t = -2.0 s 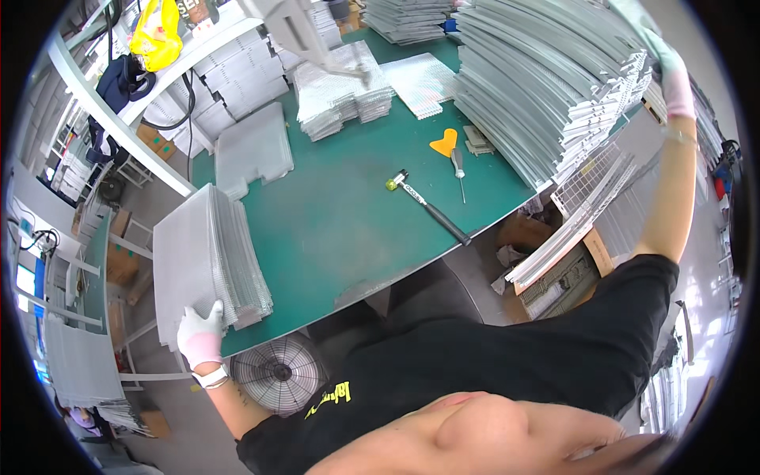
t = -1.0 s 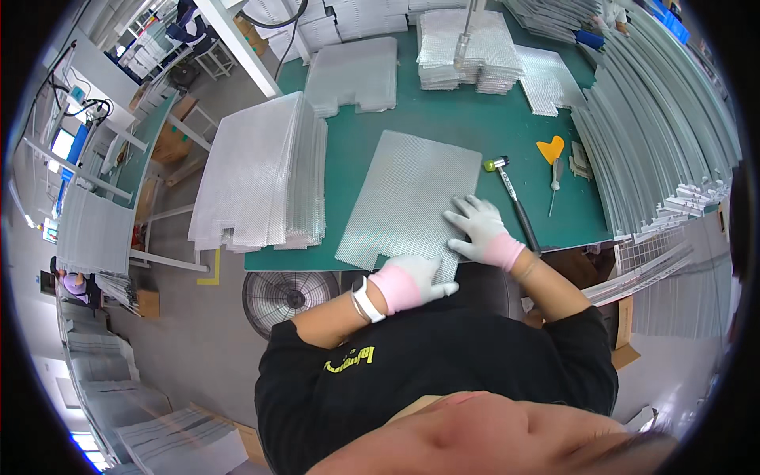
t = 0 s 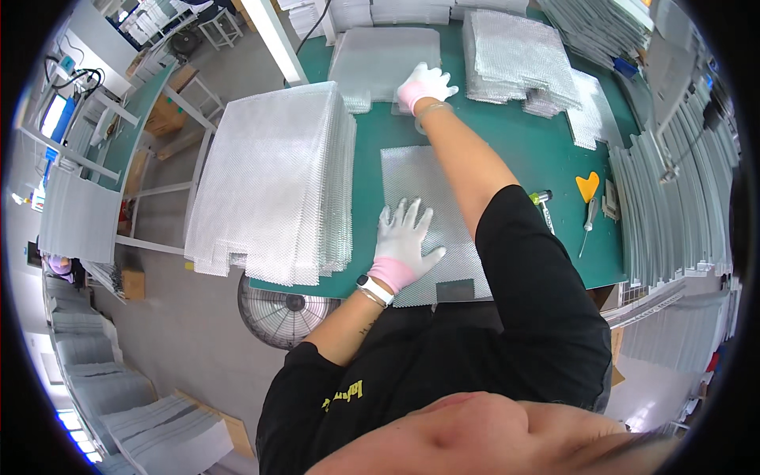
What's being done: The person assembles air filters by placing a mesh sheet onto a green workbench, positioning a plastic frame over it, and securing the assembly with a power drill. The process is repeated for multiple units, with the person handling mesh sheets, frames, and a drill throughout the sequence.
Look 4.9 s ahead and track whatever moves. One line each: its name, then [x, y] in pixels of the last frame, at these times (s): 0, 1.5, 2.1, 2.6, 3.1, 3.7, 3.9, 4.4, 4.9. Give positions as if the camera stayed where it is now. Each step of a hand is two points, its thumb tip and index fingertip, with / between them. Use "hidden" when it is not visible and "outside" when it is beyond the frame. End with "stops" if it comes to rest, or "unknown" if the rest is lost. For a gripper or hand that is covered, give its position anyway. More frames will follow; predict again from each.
notched fine mesh sheet: [385, 65] [446, 219] [445, 222] hidden hidden hidden hidden hidden hidden
notched metal mesh sheet: [261, 176] [261, 176] [366, 183] [444, 219] stops
left hand: [440, 248]/[426, 207] [414, 258]/[393, 224] [267, 264]/[233, 220] [263, 243]/[240, 216] [407, 260]/[366, 227] [418, 268]/[399, 233] stops
right hand: [412, 86]/[425, 73] [493, 262]/[514, 230] [498, 255]/[519, 220] [504, 256]/[526, 215] [503, 258]/[511, 219] [502, 262]/[512, 230] [499, 262]/[508, 232] stops

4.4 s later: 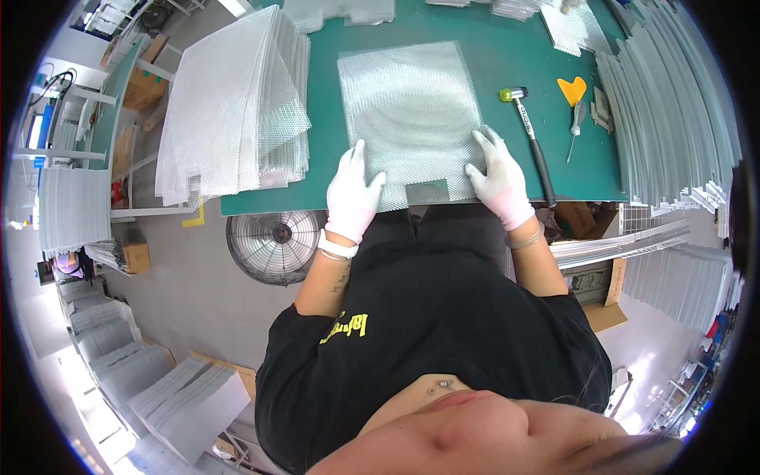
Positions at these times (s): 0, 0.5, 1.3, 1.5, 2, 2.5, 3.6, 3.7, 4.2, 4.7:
notched metal mesh sheet: [411, 122] [409, 123] [418, 108] [418, 108] [418, 108] [418, 108] [418, 108] [418, 108] [418, 108] hidden
notched metal mesh sheet: outside outside outside outside outside outside outside outside outside [418, 94]
left hand: [382, 176]/[359, 141] [384, 177]/[357, 143] [378, 155]/[367, 122] [376, 157]/[363, 126] [379, 158]/[367, 125] [378, 158]/[365, 126] [380, 159]/[367, 127] [381, 158]/[369, 125] [378, 159]/[363, 129] [384, 155]/[344, 126]
right hand: [471, 165]/[478, 132] [471, 166]/[476, 131] outside outside outside outside outside outside outside [487, 150]/[505, 108]

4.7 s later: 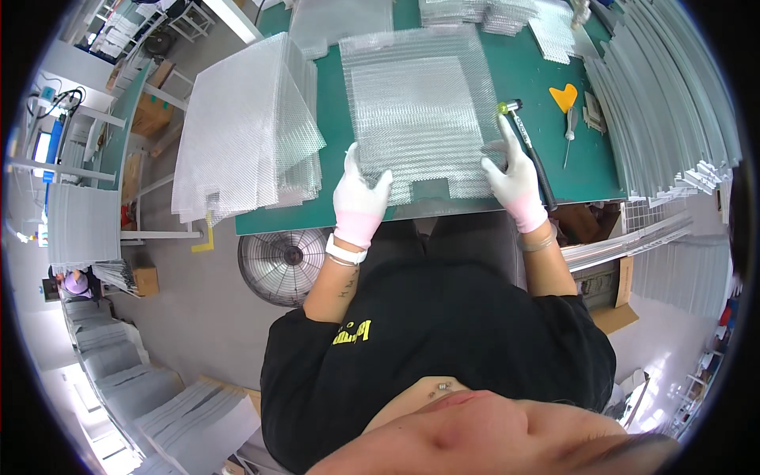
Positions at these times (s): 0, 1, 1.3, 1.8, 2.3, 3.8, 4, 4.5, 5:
notched metal mesh sheet: [420, 113] [416, 127] [417, 127] [414, 131] [414, 131] hidden hidden hidden hidden
notched metal mesh sheet: [243, 125] [243, 125] [243, 125] [235, 129] [394, 115] [414, 128] stops
notched coarse metal mesh sheet: [560, 31] [560, 31] [560, 31] [560, 31] [560, 31] [560, 31] [560, 31] [560, 31] [578, 18]
left hand: [391, 173]/[353, 147] [386, 174]/[353, 146] [389, 174]/[357, 150] [382, 165]/[365, 139] [318, 194]/[321, 160] [384, 179]/[367, 152] [384, 180]/[366, 153] [373, 183]/[367, 157] [363, 177]/[362, 160]
right hand: [487, 162]/[502, 120] [474, 163]/[479, 135] [473, 162]/[478, 136] [272, 97]/[260, 59] [490, 149]/[486, 116] [466, 169]/[472, 142] [465, 170]/[471, 143] [534, 41]/[549, 47] [547, 29]/[564, 32]

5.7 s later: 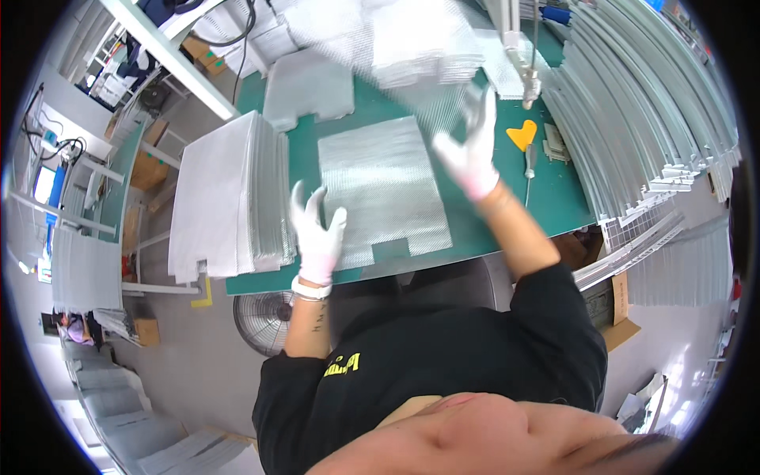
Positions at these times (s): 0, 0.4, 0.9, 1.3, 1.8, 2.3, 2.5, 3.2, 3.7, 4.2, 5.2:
notched coarse metal mesh sheet: [386, 53] [340, 166] [368, 194] [374, 191] [380, 190] [385, 217] [385, 217] [385, 217] [387, 220] [383, 220] [393, 236]
gray plastic latch handle: [555, 142] [555, 142] [555, 142] [555, 142] [552, 141] [549, 139] [522, 153] [411, 295] [408, 290] [405, 295] [448, 281]
left hand: [350, 216]/[330, 191] [332, 224]/[322, 201] [361, 236]/[333, 209] [359, 236]/[333, 209] [355, 235]/[343, 202] [362, 282]/[354, 261] [390, 324]/[396, 328] [377, 286]/[391, 285] [382, 286]/[394, 283] [396, 290]/[406, 289] [432, 273]/[434, 240]
right hand: [438, 116]/[485, 72] [451, 210]/[470, 162] [431, 215]/[447, 174] [431, 218]/[439, 191] [527, 140]/[532, 135] [556, 139]/[560, 135] [540, 160]/[538, 152] [432, 284]/[427, 286] [422, 280]/[425, 278] [435, 271]/[435, 286] [453, 268]/[444, 269]

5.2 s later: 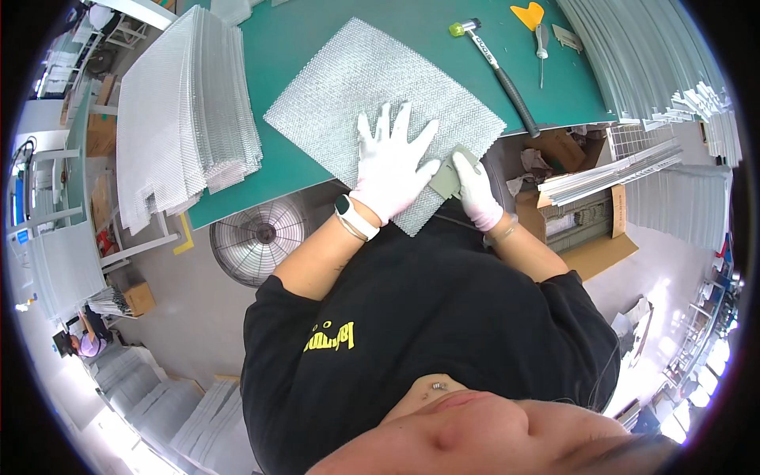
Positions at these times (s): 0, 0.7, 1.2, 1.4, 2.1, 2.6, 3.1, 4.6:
notched coarse metal mesh sheet: [382, 119] [368, 58] [363, 60] [363, 60] [363, 60] [363, 60] [363, 60] [375, 40]
gray plastic latch handle: [452, 172] [389, 120] [377, 115] [377, 115] [377, 115] [377, 115] [377, 115] [378, 95]
bendable aluminum frame strip: hidden hidden hidden [615, 175] [510, 179] [409, 261] [438, 261] [481, 176]
left hand: [434, 161]/[434, 121] [384, 108]/[393, 70] [422, 224]/[433, 208] [413, 219]/[421, 204] [467, 185]/[480, 164] [249, 209]/[299, 197] [345, 198]/[310, 177] [437, 69]/[446, 62]
right hand: [456, 156]/[445, 158] [492, 179]/[490, 169] [542, 196]/[533, 185] [541, 192]/[538, 187] [427, 244]/[438, 238] [674, 175]/[663, 176] [464, 40]/[458, 50] [481, 168]/[477, 132]

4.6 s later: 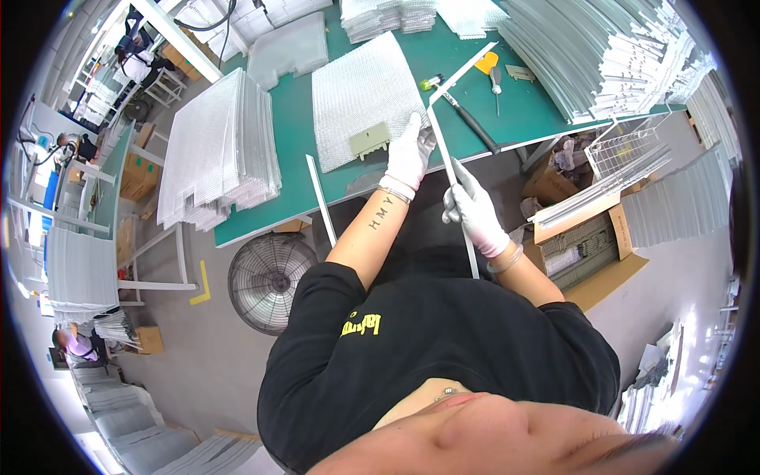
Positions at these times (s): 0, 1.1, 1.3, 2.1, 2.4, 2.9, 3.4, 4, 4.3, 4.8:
notched coarse metal mesh sheet: [366, 100] [363, 104] [366, 104] [364, 108] [354, 112] [350, 64] [295, 37] outside [302, 5] [304, 5]
gray plastic latch handle: [369, 140] [366, 145] [368, 145] [377, 149] [367, 149] [377, 139] [341, 145] [328, 61] [340, 90] [338, 93]
bendable aluminum frame strip: [457, 196] [450, 197] [452, 197] [467, 203] [458, 200] [465, 192] [380, 236] [358, 154] stops
left hand: [415, 119]/[422, 114] [421, 127]/[423, 124] [422, 127]/[423, 123] [403, 161]/[415, 153] [304, 158]/[311, 145] [314, 161]/[285, 139] [254, 190]/[233, 169] [259, 94]/[246, 80] [282, 121]/[272, 110] [246, 98]/[232, 84]
right hand: [454, 186]/[450, 162] [444, 196]/[446, 166] [445, 199]/[448, 167] [418, 122]/[415, 125] [416, 123]/[412, 121] [441, 115]/[437, 118] [436, 100]/[422, 70] [411, 32]/[423, 37] [411, 64]/[408, 50] [409, 29]/[420, 30]

